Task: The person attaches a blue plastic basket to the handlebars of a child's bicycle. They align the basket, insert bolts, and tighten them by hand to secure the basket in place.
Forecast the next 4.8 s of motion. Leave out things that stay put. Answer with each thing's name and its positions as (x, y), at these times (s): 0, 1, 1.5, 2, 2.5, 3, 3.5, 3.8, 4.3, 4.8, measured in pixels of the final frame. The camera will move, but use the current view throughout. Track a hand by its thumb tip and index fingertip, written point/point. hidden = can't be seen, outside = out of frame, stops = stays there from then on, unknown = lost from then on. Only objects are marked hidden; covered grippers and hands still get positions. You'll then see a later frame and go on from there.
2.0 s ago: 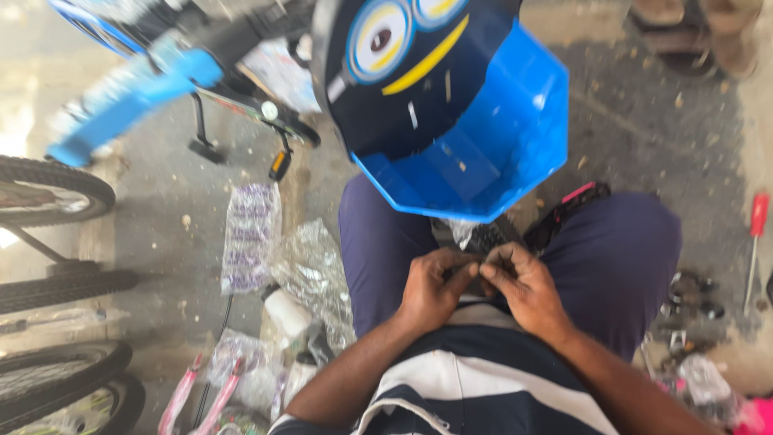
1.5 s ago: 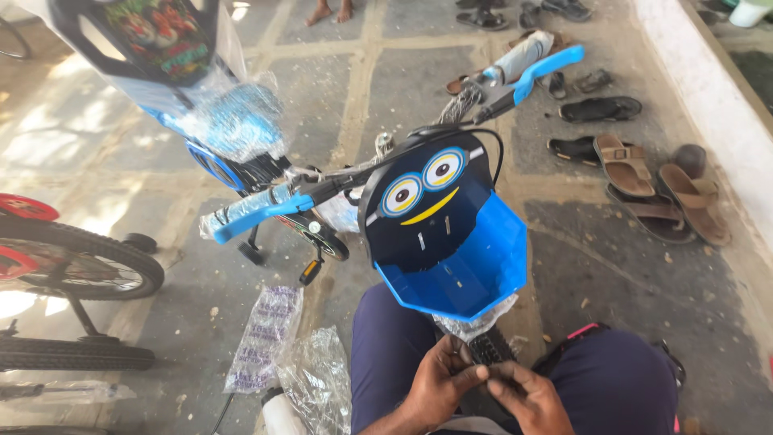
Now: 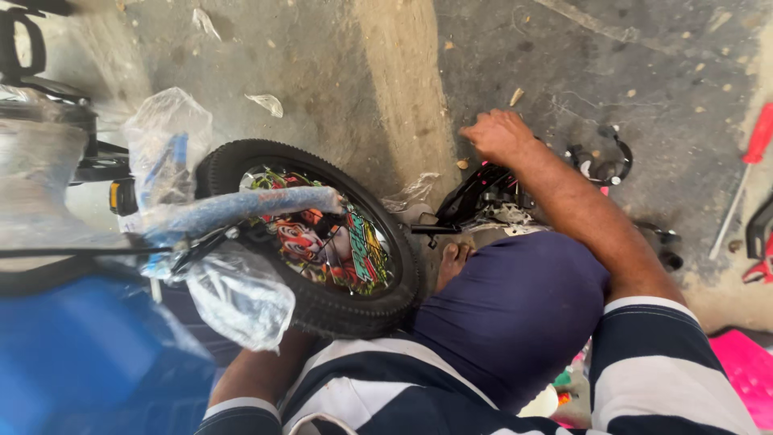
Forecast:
blue and black plastic basket with cartoon face: (79, 350) (79, 350) (79, 350) (79, 350) (79, 350) (21, 330) (54, 302) (97, 268) (138, 217) outside
blue child's bicycle in plastic wrap: (109, 193) (83, 185) outside outside outside outside outside outside outside outside
left hand: (359, 262)/(351, 253) outside unknown
right hand: (483, 139)/(467, 133) (426, 289)/(455, 241) (380, 271)/(413, 212) unknown

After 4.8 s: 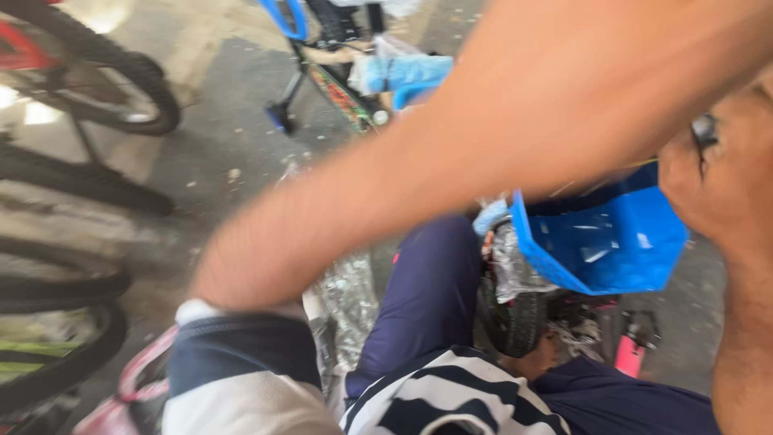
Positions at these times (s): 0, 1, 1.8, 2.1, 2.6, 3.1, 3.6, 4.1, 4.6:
blue and black plastic basket with cartoon face: (600, 224) (607, 182) (600, 185) (599, 184) (591, 188) (600, 194) (614, 194) (608, 198) (618, 185)
left hand: (668, 46)/(672, 25) (571, 141)/(572, 100) (556, 143)/(556, 111) (551, 145)/(556, 106) (536, 142)/(533, 106) (549, 140)/(527, 117) (563, 144)/(542, 120) (567, 146)/(544, 128) (574, 137)/(548, 129)
right hand: (660, 113)/(659, 99) (683, 87)/(675, 57) (680, 62)/(630, 54) (677, 66)/(612, 66) (678, 75)/(626, 71) (709, 65)/(712, 37) (751, 126)/(731, 70) (643, 50)/(651, 59) (687, 32)/(697, 6)

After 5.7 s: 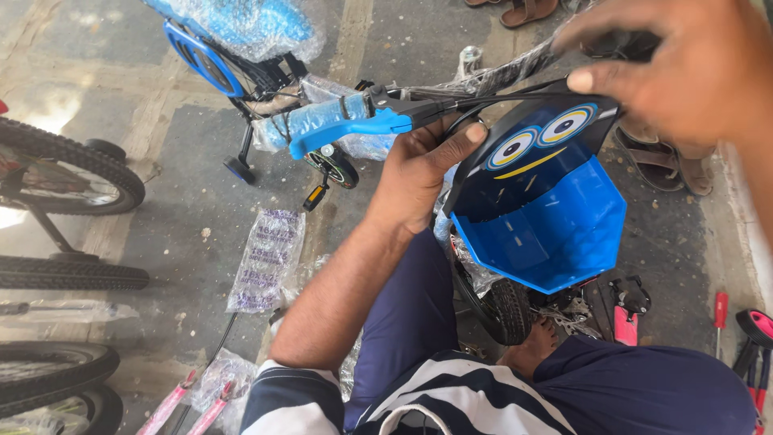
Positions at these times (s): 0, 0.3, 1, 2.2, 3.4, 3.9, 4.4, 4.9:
blue and black plastic basket with cartoon face: (531, 193) (543, 178) (550, 163) (532, 156) (525, 133) (520, 153) stops
blue child's bicycle in plastic wrap: (356, 127) (356, 127) (356, 127) (356, 127) (357, 117) (363, 119) (372, 125) (372, 125)
left hand: (478, 133)/(485, 122) (485, 129)/(491, 126) (491, 144)/(490, 118) (472, 178)/(466, 150) (466, 137)/(448, 113) (457, 160)/(430, 141) (435, 148)/(445, 127) (450, 152)/(449, 126)
right hand: (589, 89)/(588, 58) (480, 234)/(500, 165) (487, 234)/(486, 177) (520, 251)/(514, 235) (474, 277)/(505, 239) (486, 295)/(523, 250) (514, 256)/(569, 207) (514, 257)/(571, 202)

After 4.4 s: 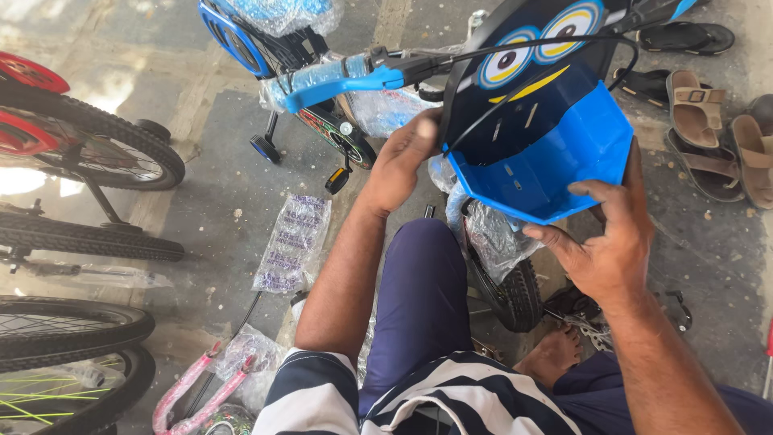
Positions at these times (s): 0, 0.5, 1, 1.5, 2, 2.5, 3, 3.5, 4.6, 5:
blue and black plastic basket with cartoon face: (531, 121) (526, 124) (526, 127) (512, 141) (599, 97) (597, 92) (551, 113) (546, 121) (542, 127) (541, 125)
blue child's bicycle in plastic wrap: (380, 106) (380, 106) (380, 106) (362, 110) (385, 105) (390, 103) (404, 101) stops
left hand: (441, 126)/(453, 107) (457, 130)/(456, 105) (462, 131)/(461, 105) (443, 133)/(450, 96) (530, 129)/(514, 124) (542, 124)/(533, 91) (483, 120)/(461, 100) (475, 169)/(477, 102) (485, 161)/(488, 130) (505, 129)/(491, 113)
right hand: (522, 232)/(578, 179) (522, 232)/(579, 174) (512, 254)/(610, 197) (471, 295)/(511, 256) (567, 265)/(573, 226) (568, 245)/(565, 212) (575, 230)/(602, 181) (555, 208)/(599, 176) (557, 218)/(596, 188) (552, 222)/(593, 177)

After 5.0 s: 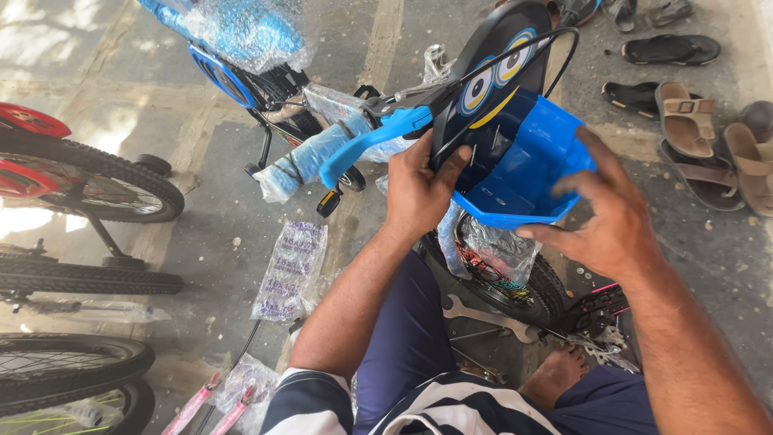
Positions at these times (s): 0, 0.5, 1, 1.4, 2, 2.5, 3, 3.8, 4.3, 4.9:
blue and black plastic basket with cartoon face: (507, 141) (492, 146) (488, 169) (482, 177) (460, 170) (456, 174) (457, 175) (453, 175) (469, 177) (433, 174)
left hand: (470, 148)/(458, 132) (443, 151)/(426, 140) (432, 175)/(417, 149) (421, 174)/(402, 168) (401, 172)/(390, 132) (406, 174)/(397, 127) (393, 169)/(397, 131) (402, 163)/(406, 122) (411, 166)/(404, 129) (394, 176)/(370, 141)
right hand: (525, 236)/(563, 190) (490, 295)/(512, 261) (481, 311)/(510, 281) (506, 281)/(565, 193) (452, 276)/(508, 206) (445, 279)/(502, 207) (454, 279)/(504, 209) (436, 270)/(487, 204) (469, 275)/(540, 202) (603, 265)/(610, 266)

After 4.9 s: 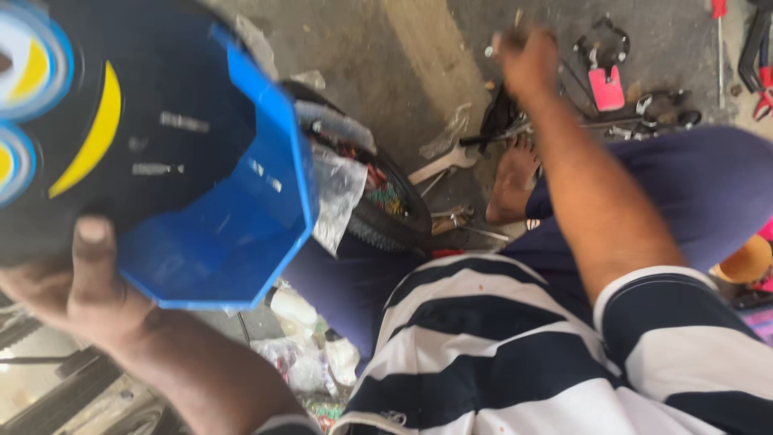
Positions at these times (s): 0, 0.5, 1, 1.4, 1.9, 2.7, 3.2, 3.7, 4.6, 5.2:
blue and black plastic basket with cartoon face: (169, 157) (185, 202) (206, 96) (125, 129) (110, 156) (130, 153) (122, 164) (143, 157) (175, 113) (173, 119)
small silver bolt: hidden hidden hidden (268, 10) (170, 116) (165, 110) (166, 102) (245, 111) (215, 244) (215, 259)
left hand: (92, 224)/(33, 191) (126, 209)/(50, 182) (108, 135)/(42, 84) (25, 173)/outside (31, 187)/outside (82, 182)/(1, 130) (56, 184)/outside (56, 169)/(48, 168) (42, 150)/(100, 118) (116, 164)/(59, 104)
right hand: (489, 63)/(498, 58) (483, 83)/(486, 85) (471, 53)/(481, 46) (287, 28)/(284, 5) (184, 123)/(169, 103) (172, 113)/(163, 95) (176, 109)/(173, 93) (240, 123)/(256, 103) (217, 225)/(210, 247) (214, 249)/(214, 262)

